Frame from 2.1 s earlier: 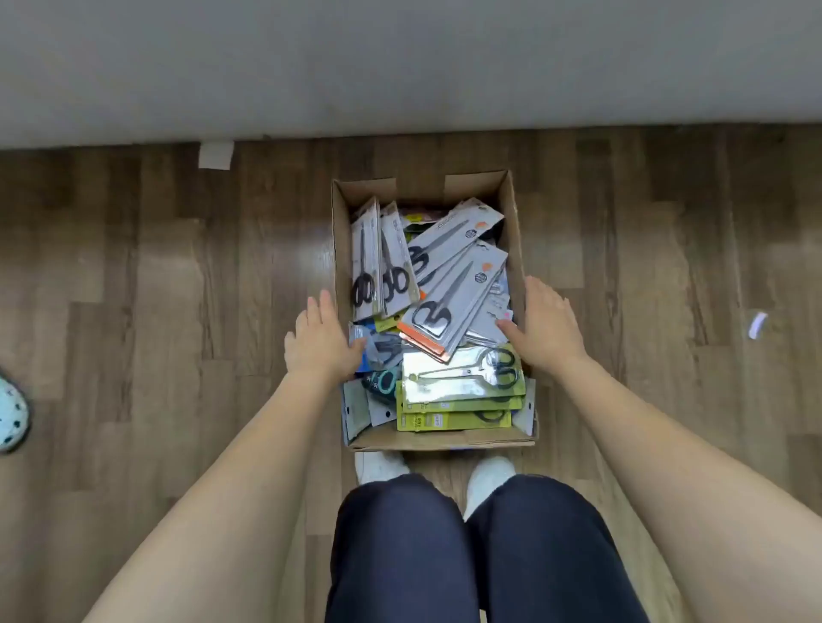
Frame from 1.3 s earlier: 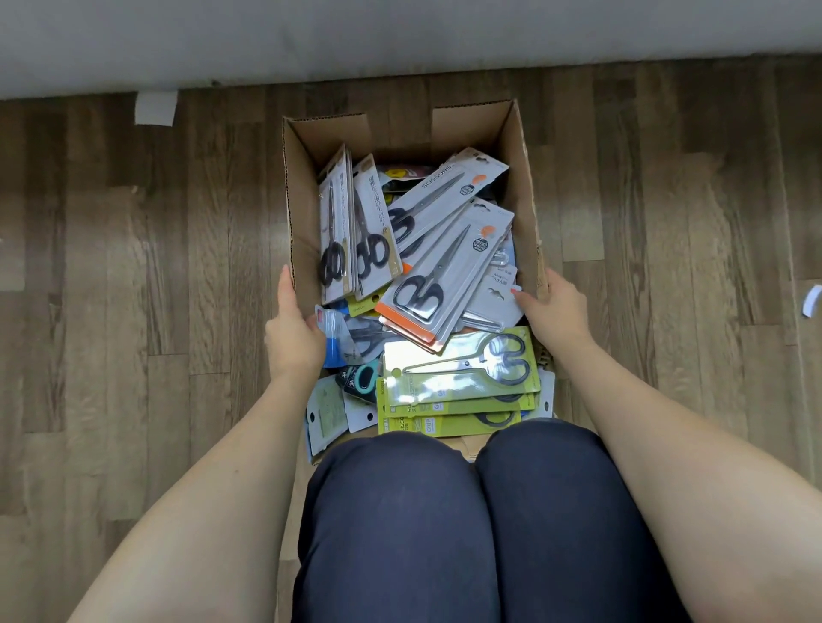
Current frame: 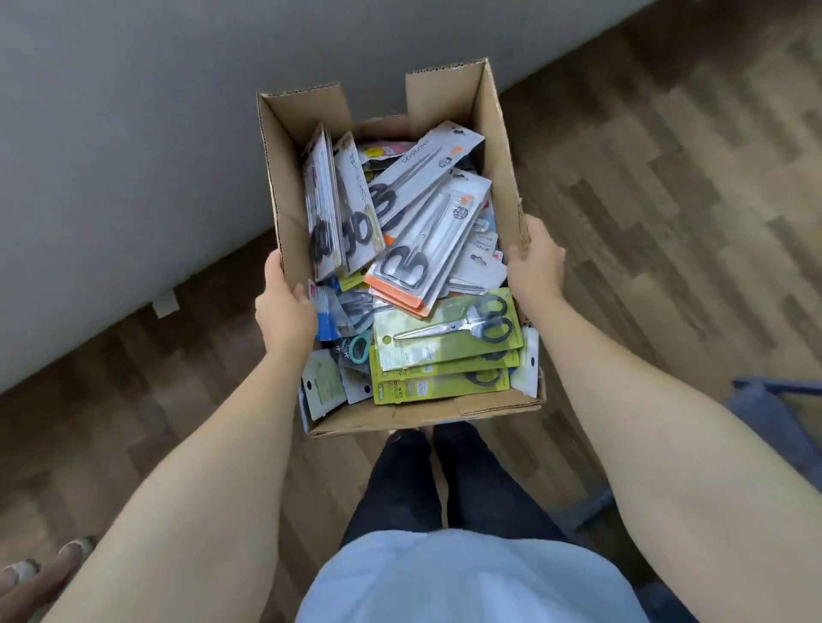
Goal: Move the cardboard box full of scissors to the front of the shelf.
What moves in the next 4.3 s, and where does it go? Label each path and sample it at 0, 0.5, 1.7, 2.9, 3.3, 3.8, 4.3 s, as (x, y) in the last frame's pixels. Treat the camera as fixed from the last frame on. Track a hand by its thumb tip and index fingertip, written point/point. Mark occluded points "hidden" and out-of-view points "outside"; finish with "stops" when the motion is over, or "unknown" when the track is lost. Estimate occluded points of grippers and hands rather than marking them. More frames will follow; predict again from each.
open cardboard box of scissors: (402, 259) (597, 248) outside outside outside outside outside
green scissors package: (447, 330) (593, 322) outside outside outside outside outside
green scissors package: (447, 367) (575, 356) outside outside outside outside outside
green scissors package: (441, 387) (560, 373) outside outside outside outside outside
left hand: (295, 286)/(279, 250) (487, 197)/(485, 170) outside outside outside outside outside
right hand: (523, 248)/(512, 223) (723, 280)/(723, 253) outside outside outside outside outside

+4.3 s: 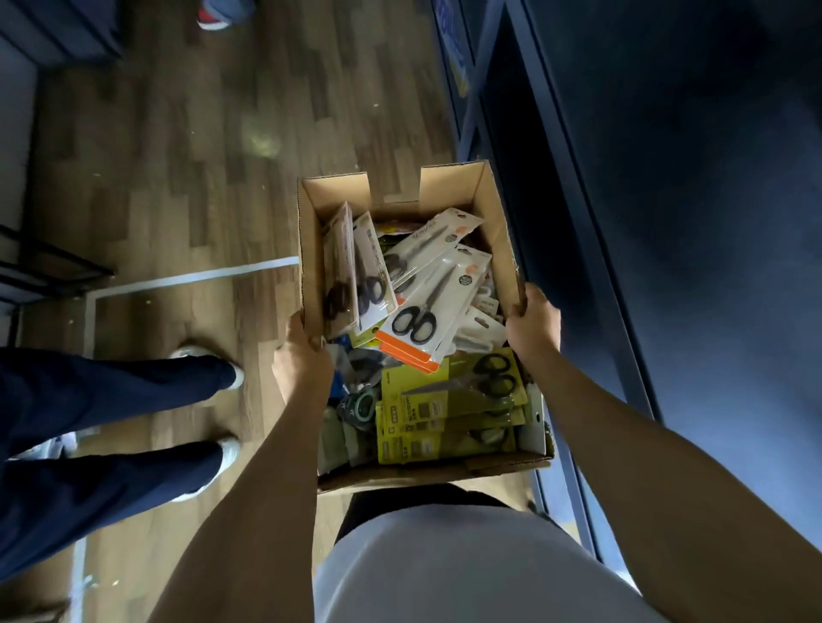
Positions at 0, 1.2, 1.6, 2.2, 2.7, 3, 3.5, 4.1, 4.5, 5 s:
open cardboard box of scissors: (417, 330) outside outside outside outside outside outside (59, 98) (78, 130) (67, 119)
green scissors package: (455, 384) (356, 70) (296, 0) outside outside outside outside (111, 103) (123, 133) (112, 126)
green scissors package: (453, 421) (356, 71) outside outside outside outside outside (114, 93) (128, 126) (116, 118)
green scissors package: (446, 444) (356, 91) (307, 15) outside outside outside outside (121, 94) (133, 127) (121, 119)
left hand: (310, 341)/(299, 314) (217, 24)/(204, 11) outside outside outside outside outside (71, 148)/(60, 153) (83, 176)/(71, 180) (75, 161)/(60, 165)
right hand: (524, 310)/(516, 291) outside outside outside outside outside outside (70, 70)/(62, 71) (85, 103)/(77, 102) (82, 106)/(62, 96)

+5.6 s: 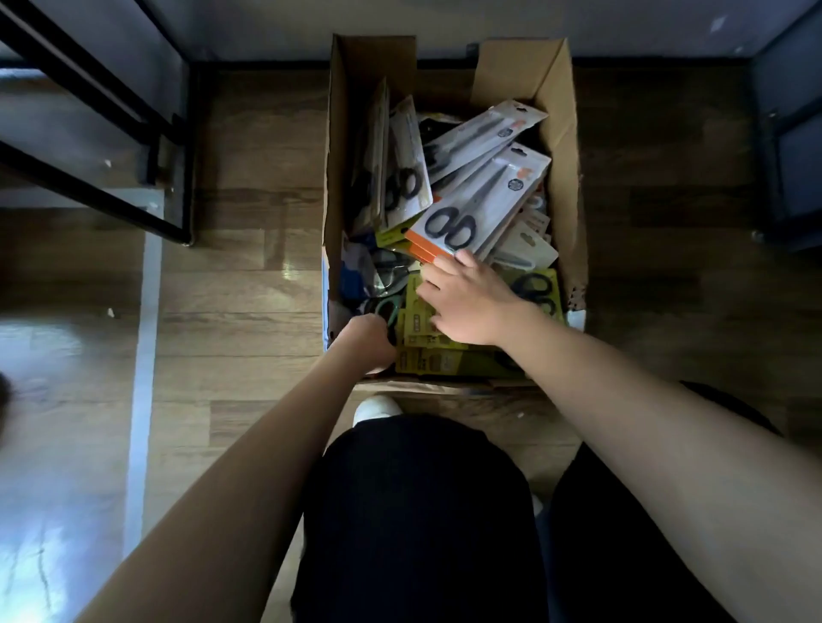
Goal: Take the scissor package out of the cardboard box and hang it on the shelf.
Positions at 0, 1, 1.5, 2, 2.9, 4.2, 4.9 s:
green scissors package: (495, 306) (482, 283) hidden hidden hidden hidden hidden
green scissors package: (437, 340) (455, 324) hidden hidden hidden hidden hidden
left hand: (391, 346)/(380, 348) (407, 335)/(409, 323) unknown
right hand: (425, 311)/(420, 283) (482, 284)/(487, 268) unknown

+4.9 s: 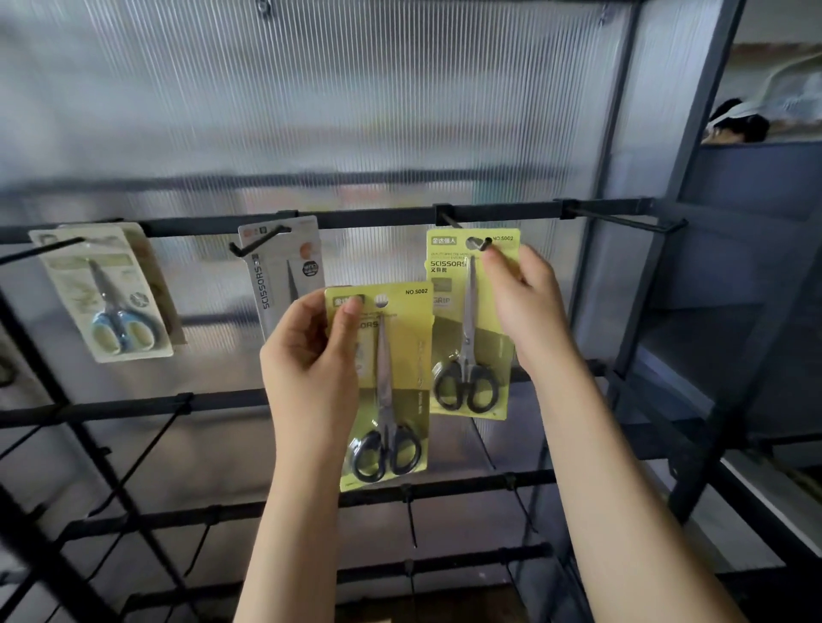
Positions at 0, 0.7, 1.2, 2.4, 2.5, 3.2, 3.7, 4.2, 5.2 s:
green scissors package: (470, 321) (466, 275) (468, 216) hidden hidden hidden hidden hidden hidden
green scissors package: (381, 383) (400, 362) (468, 325) (447, 285) (450, 295) stops
left hand: (352, 296)/(359, 302) (384, 274)/(390, 282) (464, 230)/(461, 246) (436, 228)/(431, 238) (424, 242)/(406, 242) outside/(318, 598) outside outside outside
right hand: (489, 244)/(494, 272) (468, 225)/(471, 236) (524, 310)/(517, 320) (497, 363)/(499, 359) (492, 372)/(496, 366) (366, 605)/(380, 555) outside outside outside

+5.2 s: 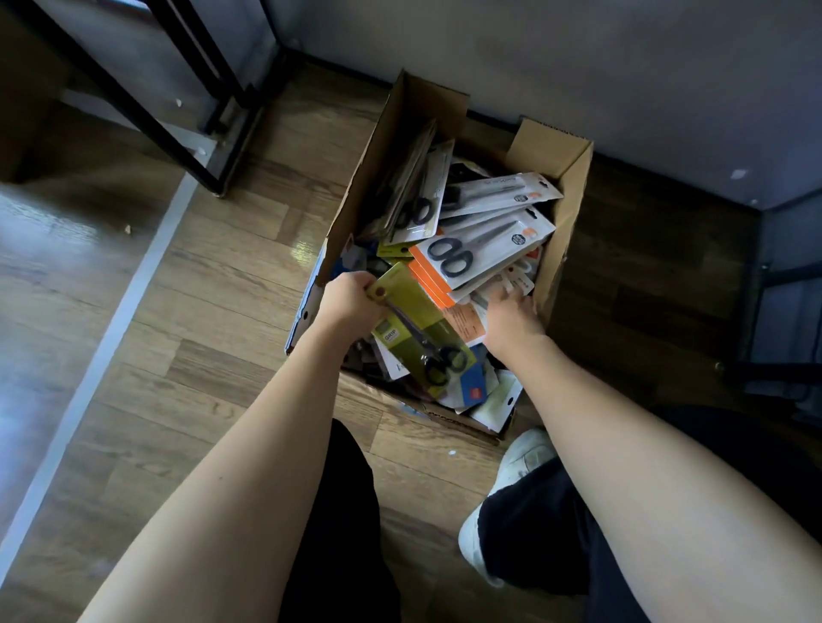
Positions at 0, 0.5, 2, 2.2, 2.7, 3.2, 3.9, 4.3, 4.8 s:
green scissors package: (419, 331) (420, 334) (396, 338) (412, 326) hidden hidden hidden hidden hidden
white scissors package: (470, 317) (468, 316) (603, 363) outside hidden hidden hidden hidden hidden
left hand: (388, 307)/(384, 295) (395, 303)/(398, 294) (318, 341)/(347, 345) (293, 317)/(330, 331) unknown
right hand: (495, 328)/(504, 289) (467, 342)/(510, 276) (634, 364)/(640, 343) (777, 332)/(789, 236) unknown

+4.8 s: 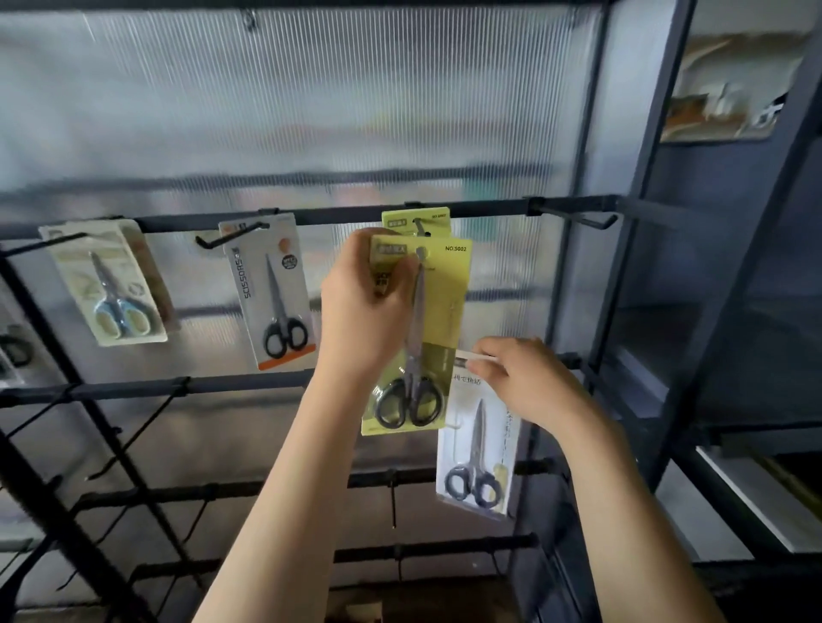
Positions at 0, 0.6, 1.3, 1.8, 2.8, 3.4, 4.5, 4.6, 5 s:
green scissors package: (416, 334) (413, 320) (418, 290) (423, 296) (423, 296) (423, 296) hidden hidden hidden
white scissors package: (479, 434) (489, 403) (481, 400) (370, 419) (81, 502) outside outside outside outside
left hand: (410, 253)/(402, 248) (408, 239)/(400, 215) (408, 243)/(383, 228) (319, 321)/(319, 323) (76, 445)/(74, 456) outside outside outside outside
right hand: (468, 358)/(482, 377) (497, 317)/(488, 327) (479, 327)/(468, 337) (363, 344)/(350, 341) (96, 432)/(110, 444) outside outside outside outside

